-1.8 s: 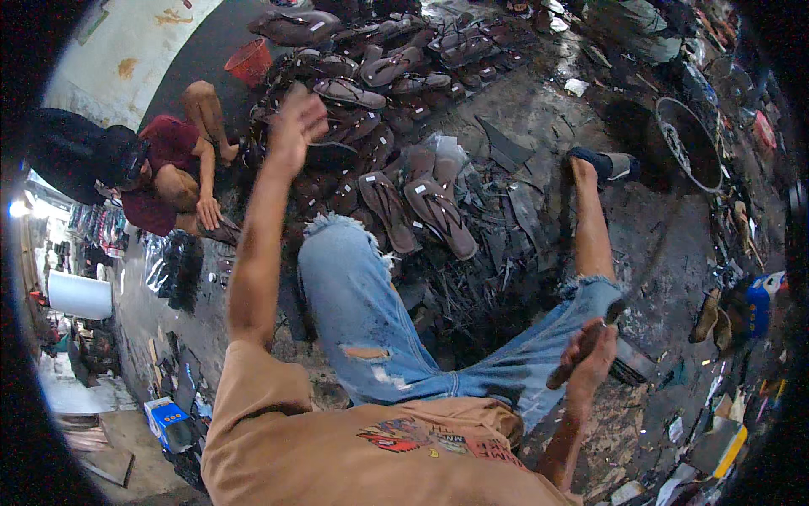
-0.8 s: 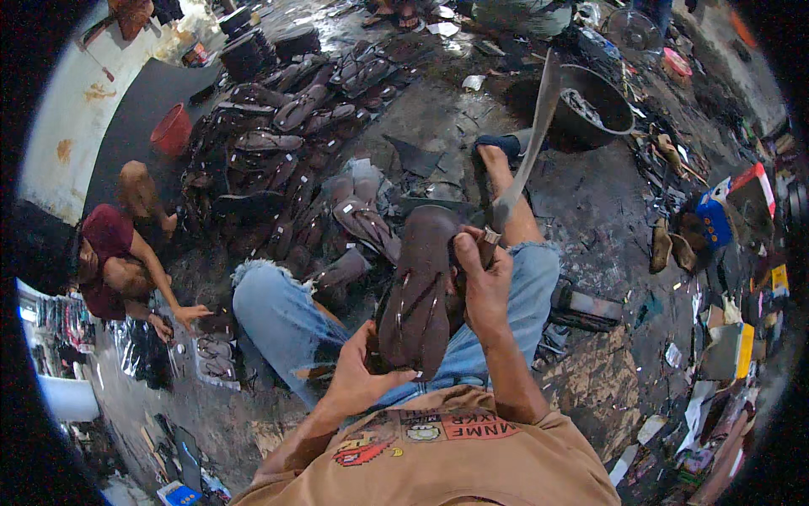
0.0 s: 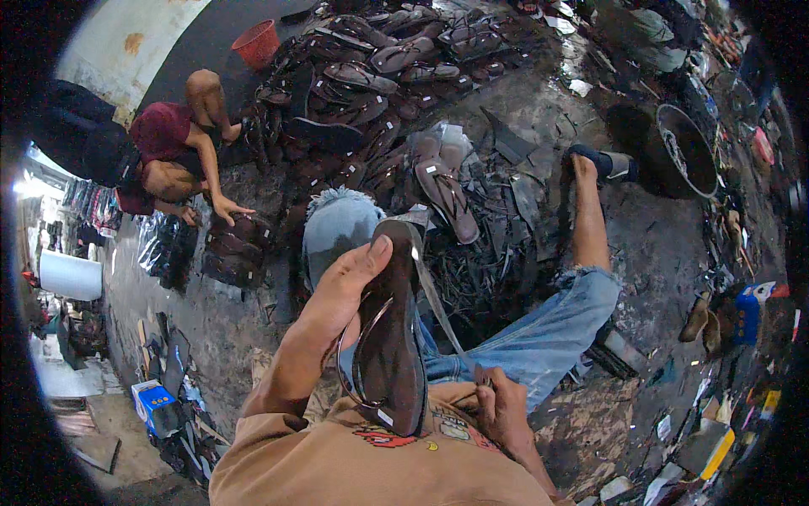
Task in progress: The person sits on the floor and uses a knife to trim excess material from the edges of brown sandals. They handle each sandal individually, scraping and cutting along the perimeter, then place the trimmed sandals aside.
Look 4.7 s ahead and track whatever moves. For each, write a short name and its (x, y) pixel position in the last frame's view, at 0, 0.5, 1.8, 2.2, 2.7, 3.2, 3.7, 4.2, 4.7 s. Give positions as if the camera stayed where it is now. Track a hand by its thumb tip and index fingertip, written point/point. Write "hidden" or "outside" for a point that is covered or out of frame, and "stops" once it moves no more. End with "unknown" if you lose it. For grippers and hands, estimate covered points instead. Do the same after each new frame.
long-bladed knife: (445, 319) (403, 251) (556, 270) (492, 318) (421, 264) (412, 269) (499, 173) (441, 329) (419, 190)
brown flip-flop sandal: (392, 329) (387, 329) (403, 196) (418, 218) (403, 252) (392, 242) (435, 247) (403, 333) (414, 332)
left hand: (384, 240)/(403, 255) (398, 270)/(394, 258) (449, 225)/(444, 202) (440, 231)/(440, 213) (435, 298)/(425, 269) (388, 269)/(405, 270) (441, 313)/(429, 276) (374, 252)/(397, 256) (412, 268)/(413, 261)
right hand: (476, 388)/(482, 382) (485, 296)/(490, 286) (561, 274)/(547, 270) (509, 376)/(511, 368) (476, 318)/(481, 314) (453, 329)/(465, 323) (473, 215)/(462, 219) (489, 400)/(483, 394) (456, 254)/(457, 255)

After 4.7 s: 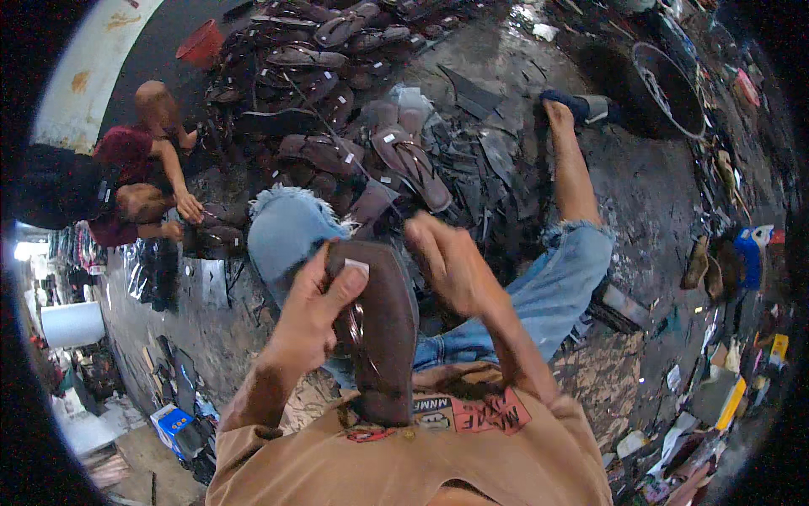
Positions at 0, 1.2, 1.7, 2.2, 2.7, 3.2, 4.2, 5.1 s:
long-bladed knife: (360, 171) (570, 214) (442, 312) (364, 242) (392, 159) (583, 199) (521, 142) (382, 343)
brown flip-flop sandal: (379, 329) (337, 203) (351, 245) (351, 250) (372, 275) hidden hidden hidden
brown flip-flop sandal: (324, 153) (324, 153) (324, 153) (324, 153) (324, 153) (342, 164) (425, 292) (360, 332)
left hand: (358, 264)/(363, 252) (339, 240)/(341, 219) (378, 295)/(380, 269) (396, 326)/(380, 282) (384, 341)/(360, 289) (374, 132)/(357, 112) (424, 231)/(426, 210) (322, 300)/(346, 291)
right hand: (413, 234)/(417, 234) (559, 264)/(538, 269) (486, 379)/(489, 364) (437, 296)/(445, 287) (409, 192)/(414, 194) (567, 243)/(540, 250) (451, 245)/(460, 228) (468, 402)/(463, 382)

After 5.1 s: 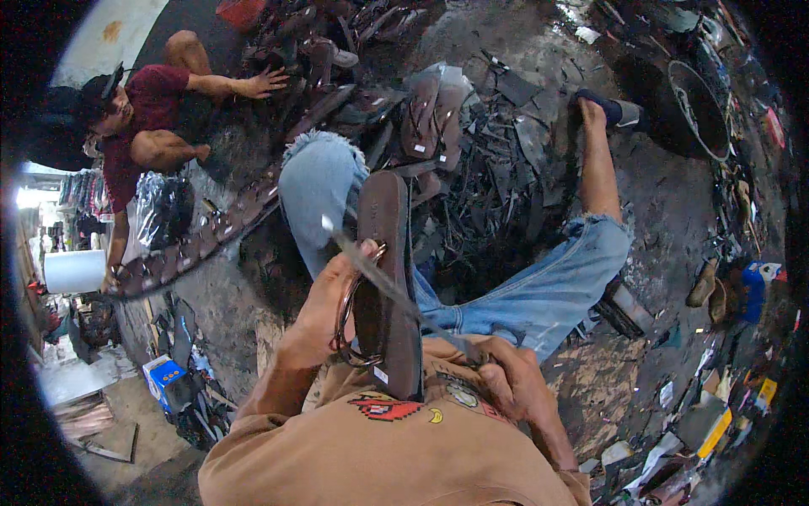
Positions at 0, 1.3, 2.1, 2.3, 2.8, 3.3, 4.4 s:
long-bladed knife: (404, 301) (483, 119) (407, 188) (446, 158) (535, 283) (473, 203) (443, 290)
brown flip-flop sandal: (387, 285) (392, 266) (385, 280) (388, 277) (399, 153) (404, 185) (398, 287)
left hand: (355, 245)/(378, 243) (366, 218)/(389, 198) (386, 212)/(395, 206) (396, 202)/(401, 194) (403, 148)/(424, 137) (436, 209)/(439, 186) (367, 196)/(383, 199)
right hand: (482, 372)/(478, 352) (427, 223)/(441, 194) (459, 257)/(468, 252) (467, 182)/(466, 200) (541, 282)/(528, 268) (515, 289)/(512, 277) (489, 362)/(487, 348)

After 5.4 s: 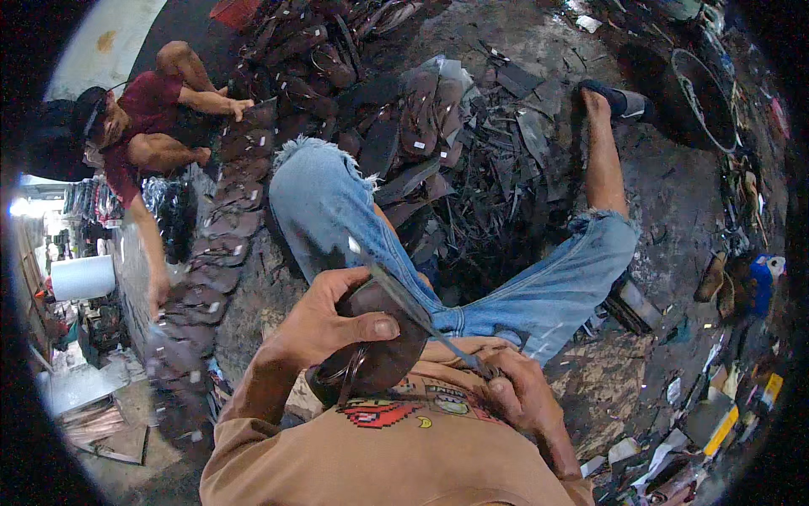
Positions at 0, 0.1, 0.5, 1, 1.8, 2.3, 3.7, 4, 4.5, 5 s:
long-bladed knife: (427, 325) (428, 333) (369, 295) (543, 309) (473, 192) (705, 296) (604, 315) (627, 291) (429, 229) (387, 143)
brown flip-flop sandal: (373, 342) (375, 347) (400, 361) (398, 176) (396, 224) hidden hidden hidden hidden hidden
brown flip-flop sandal: hidden hidden hidden hidden hidden hidden (247, 50) (391, 113) (398, 153) (394, 159)
left hand: (397, 327)/(394, 289) (400, 335)/(395, 297) (435, 378)/(433, 356) (407, 233)/(413, 210) (409, 292)/(394, 257) (328, 119)/(323, 105) (248, 83)/(269, 66) (400, 150)/(419, 138) (369, 186)/(396, 183) (369, 174)/(403, 201)
right hand: (489, 381)/(485, 362) (491, 392)/(492, 370) (454, 332)/(457, 316) (549, 313)/(535, 299) (475, 213)/(469, 220) (660, 322)/(662, 315) (593, 332)/(606, 327) (621, 294)/(633, 287) (482, 312)/(488, 301) (447, 205)/(466, 195)

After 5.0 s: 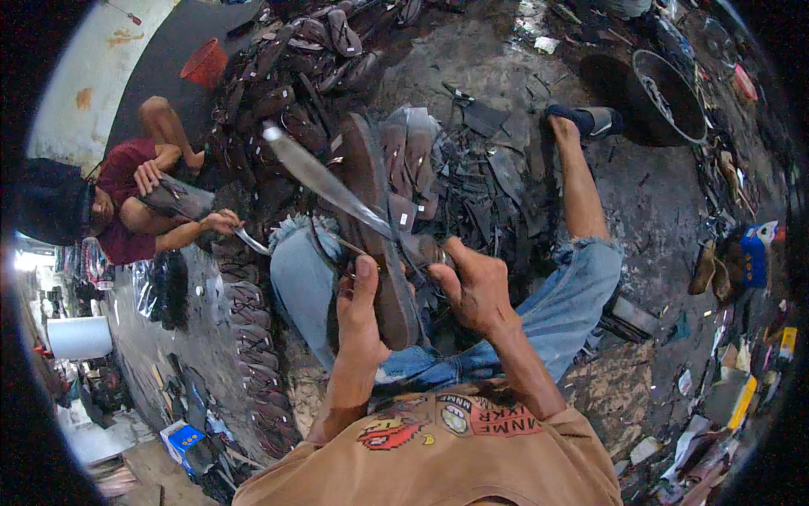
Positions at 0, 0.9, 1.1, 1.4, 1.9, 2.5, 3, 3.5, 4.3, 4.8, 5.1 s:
long-bladed knife: (367, 215) (502, 304) (430, 331) (408, 298) (355, 217) (542, 291) (474, 265) (476, 281) (377, 256) (366, 257) (340, 180)
brown flip-flop sandal: (375, 234) (381, 345) (382, 356) (384, 357) (390, 349) (375, 208) (378, 205) (380, 263) (367, 277) (362, 281) (364, 285)
left hand: (353, 253)/(389, 272) (353, 261)/(368, 243) (338, 286)/(359, 275) (360, 297)/(366, 282) (388, 299)/(386, 277) (371, 220)/(383, 193) (420, 234)/(417, 208) (395, 296)/(400, 266) (394, 336)/(385, 309) (381, 323)/(386, 308) (386, 335)/(382, 309)
right hand: (431, 269)/(448, 255) (506, 326)/(493, 312) (489, 398)/(487, 388) (465, 360)/(469, 348) (438, 249)/(440, 267) (542, 300)/(524, 296) (493, 338)/(498, 331) (514, 344)/(505, 340) (435, 319)/(445, 310) (427, 312)/(431, 305) (384, 237)/(393, 236)

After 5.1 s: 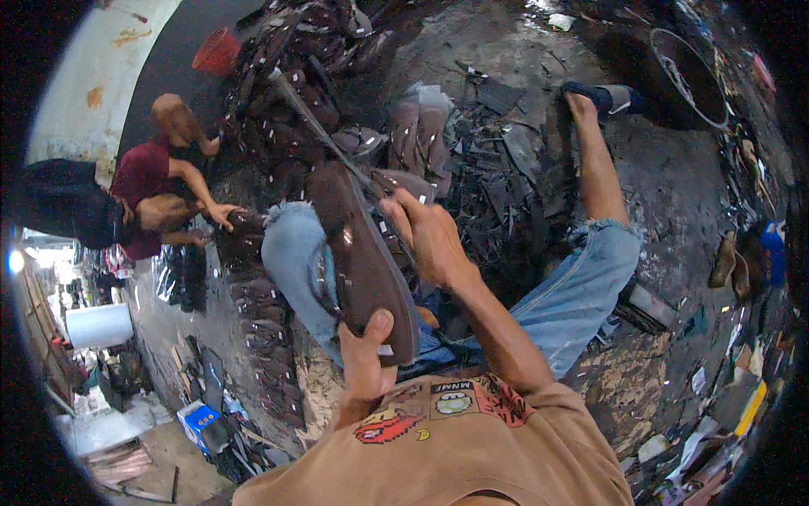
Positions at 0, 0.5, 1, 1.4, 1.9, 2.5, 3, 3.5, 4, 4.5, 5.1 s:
long-bladed knife: (344, 158) (505, 169) (446, 305) (395, 246) (592, 176) (456, 286) (397, 274) (512, 198) (563, 52) (553, 133) (612, 159)
brown flip-flop sandal: (364, 263) (438, 280) (375, 340) (380, 334) (343, 201) (359, 230) (362, 244) (409, 232) (358, 63) hidden hidden
brown flip-flop sandal: hidden (330, 185) (330, 185) (330, 185) hidden hidden hidden hidden (341, 189) (364, 144) (393, 181)
left hand: (384, 314)/(384, 288) (411, 283)/(394, 228) (359, 263)/(377, 257) (385, 273)/(386, 256) (367, 220)/(372, 203) (391, 274)/(402, 241) (407, 306)/(399, 274) (461, 313)/(455, 273) (316, 191)/(313, 163) (313, 133)/(325, 126) (412, 193)/(415, 178)
right hand: (389, 215)/(398, 214) (452, 270)/(452, 256) (496, 374)/(503, 366) (470, 283)/(487, 278) (575, 250)/(552, 246) (515, 343)/(525, 327) (476, 319)/(489, 316) (481, 279)/(475, 273) (536, 129)/(521, 113) (499, 225)/(498, 198) (567, 251)/(557, 234)

